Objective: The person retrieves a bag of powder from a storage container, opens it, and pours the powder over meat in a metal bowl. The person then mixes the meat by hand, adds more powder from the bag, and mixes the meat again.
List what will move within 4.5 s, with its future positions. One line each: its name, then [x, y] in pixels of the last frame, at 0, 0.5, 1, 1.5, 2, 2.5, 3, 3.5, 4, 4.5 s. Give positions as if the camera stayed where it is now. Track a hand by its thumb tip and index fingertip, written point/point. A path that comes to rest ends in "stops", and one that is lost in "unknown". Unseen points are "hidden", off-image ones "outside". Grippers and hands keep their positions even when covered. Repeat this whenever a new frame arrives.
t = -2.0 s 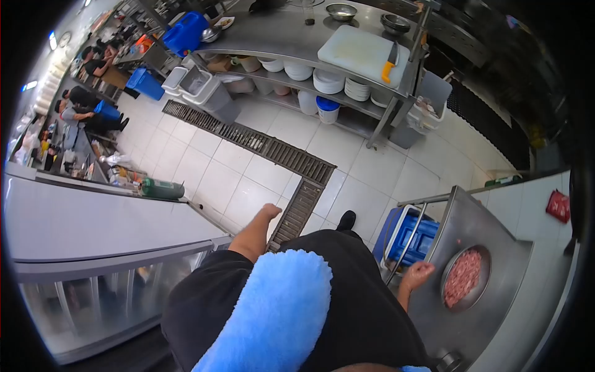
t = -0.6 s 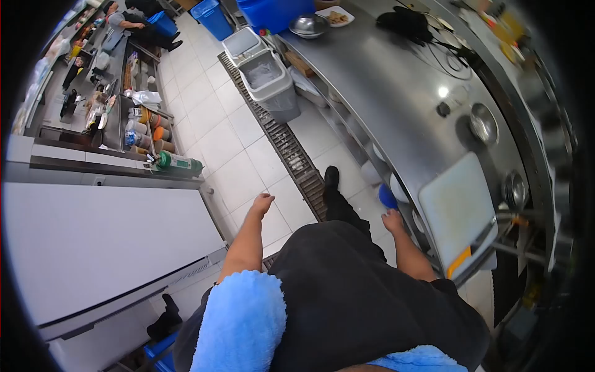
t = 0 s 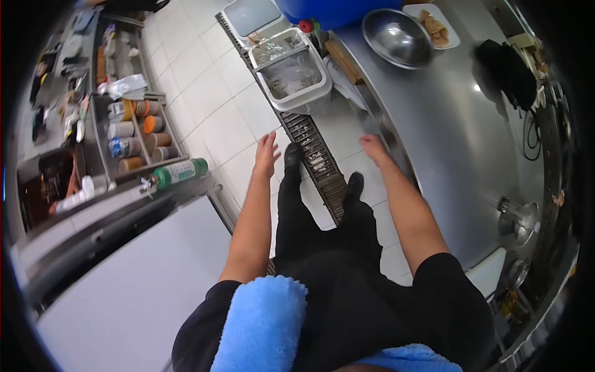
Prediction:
grey swing-lid trash bin with white rim: [291, 73] [291, 73] [252, 97] stops
white container lid with blue handle: [344, 84] [344, 84] [345, 83] [337, 101] [337, 104] [345, 113] [343, 156] [339, 141] [324, 140] [317, 139]
clear plastic storage container: hidden hidden [327, 74] [317, 85] [305, 83] [292, 72] stops
left hand: [271, 133]/[267, 134] [264, 79]/[272, 81] [234, 103]/[245, 103] [261, 151]/[267, 153] [300, 104]/[311, 107] [307, 111]/[312, 116] [290, 105]/[310, 110] [307, 124]/[311, 121] [300, 131]/[306, 123] [297, 131]/[306, 113]
right hand: [358, 139]/[359, 139] [351, 90]/[348, 103] [353, 91]/[349, 91] [322, 114]/[319, 112] [325, 117]/[323, 117] [351, 146]/[352, 142] [370, 195]/[370, 190] [352, 183]/[349, 187] [327, 82]/[332, 82] [370, 83]/[373, 81]

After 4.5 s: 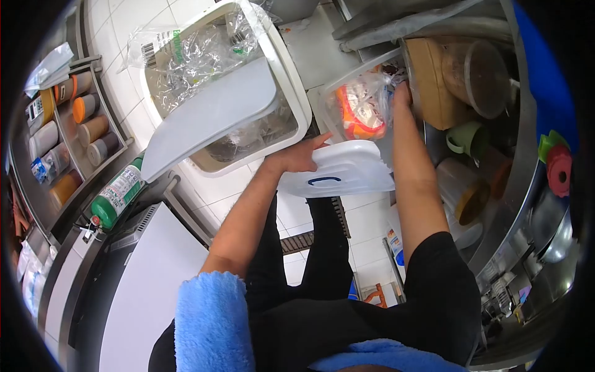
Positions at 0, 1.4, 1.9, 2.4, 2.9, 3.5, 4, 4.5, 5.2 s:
white container lid with blue handle: [335, 171] [347, 180] [341, 186] [364, 179] [379, 213] [409, 159] [386, 139] [420, 132] [433, 133]
clear plastic storage container: [364, 104] [364, 104] [364, 104] [364, 104] [364, 104] [369, 131] [370, 142] [402, 129] hidden
white printed bag of powder: hidden [394, 80] [388, 121] [441, 188] [403, 253] [346, 238] [364, 237] [375, 249] [398, 262]
orange and white packet in clear plastic: [361, 108] [360, 114] [393, 113] [393, 113] [393, 113] hidden hidden hidden hidden
left hand: [314, 169]/[330, 132] [321, 177]/[331, 138] [316, 178]/[322, 139] [335, 169]/[342, 132] [363, 153]/[345, 143] [404, 70]/[390, 50] [330, 165]/[316, 158] [379, 115]/[372, 110] [219, 167]/[201, 140]
right hand: [407, 81]/[410, 77] [384, 94]/[397, 87] [376, 136]/[404, 120] [422, 201]/[460, 193] [401, 265]/[419, 249] [347, 244]/[354, 225] [367, 240]/[374, 224] [380, 252]/[386, 236] [408, 268]/[413, 247]

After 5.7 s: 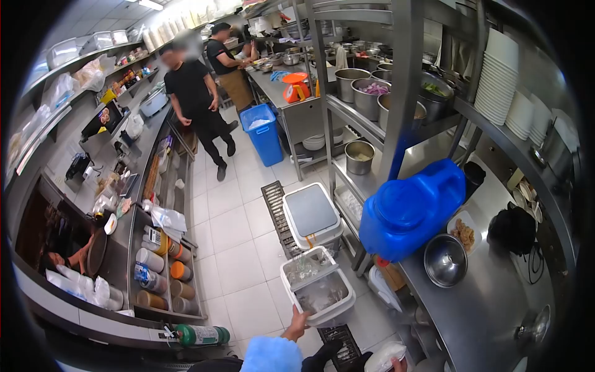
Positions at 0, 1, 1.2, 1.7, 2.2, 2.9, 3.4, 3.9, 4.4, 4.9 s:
grey swing-lid trash bin with white rim: [317, 286] [381, 324] [387, 360] hidden hidden hidden hidden hidden hidden hidden
white printed bag of powder: [386, 357] outside hidden hidden hidden hidden hidden hidden hidden hidden
left hand: [311, 313]/[300, 304] [362, 337]/[351, 328] outside unknown
right hand: [393, 353]/[396, 346] outside unknown

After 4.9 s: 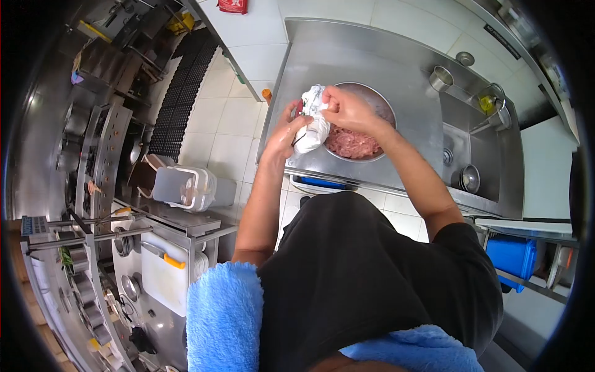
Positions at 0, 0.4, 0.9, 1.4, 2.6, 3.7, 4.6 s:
white printed bag of powder: [312, 121] [315, 121] [308, 133] [295, 116] [302, 101] [373, 98] [405, 97]
left hand: [311, 118]/[300, 102] [316, 117]/[304, 98] [304, 133]/[304, 109] [282, 108]/[280, 104] [305, 98]/[292, 86] [373, 77]/[368, 70] [403, 73]/[396, 63]
right hand: [329, 114]/[328, 104] [328, 100]/[315, 83] [343, 59]/[337, 63] [296, 118]/[308, 102] [314, 95]/[315, 79] [380, 82]/[381, 75] [409, 79]/[408, 66]

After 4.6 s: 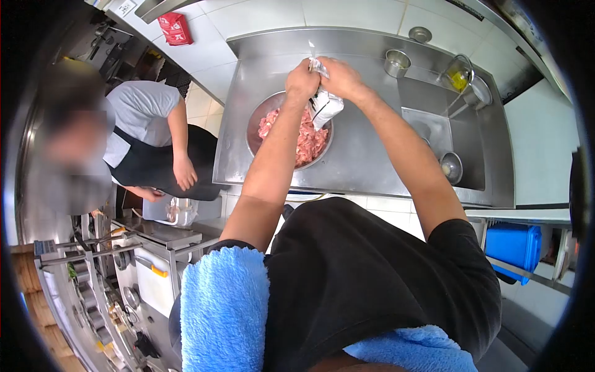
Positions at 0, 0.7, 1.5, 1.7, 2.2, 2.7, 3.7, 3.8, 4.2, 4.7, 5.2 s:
white printed bag of powder: [324, 96] [315, 96] [306, 88] [305, 87] [306, 66] [299, 66] [328, 81] [337, 86] [339, 87] [352, 81] [339, 80]
left hand: [315, 71]/[311, 61] [309, 60]/[307, 63] [296, 59]/[296, 55] [291, 59]/[293, 56] [270, 52]/[279, 52] [262, 60]/[274, 57] [303, 76]/[300, 72] [310, 79]/[307, 80] [301, 70]/[310, 70] [323, 67]/[341, 73] [330, 68]/[326, 64]
right hand: [322, 75]/[320, 61] [318, 78]/[319, 72] [316, 96]/[325, 92] [311, 90]/[323, 86] [311, 51]/[330, 59] [308, 46]/[318, 44] [348, 58]/[350, 59] [361, 61]/[361, 61] [383, 73]/[373, 74] [383, 71]/[381, 70] [367, 74]/[360, 74]

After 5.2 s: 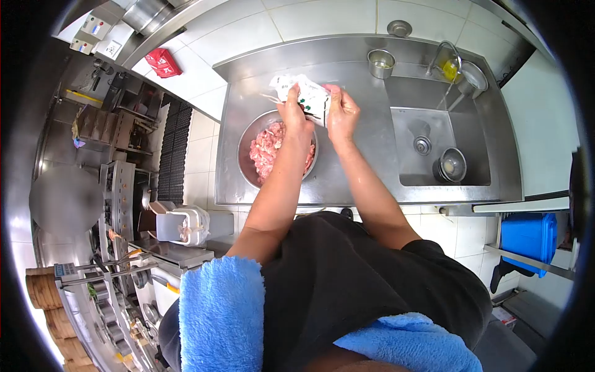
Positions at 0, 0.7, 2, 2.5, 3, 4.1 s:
white printed bag of powder: [307, 98] [307, 88] [306, 80] [310, 83] [317, 89] [235, 128]
left hand: [298, 86]/[295, 83] [293, 79]/[302, 73] [287, 64]/[289, 61] [291, 72]/[285, 76] [291, 83]/[290, 87] [218, 126]/[195, 125]
right hand: [332, 87]/[326, 87] [344, 79]/[334, 78] [344, 98]/[359, 75] [326, 65]/[328, 60] [329, 50]/[331, 54] [244, 106]/[250, 94]

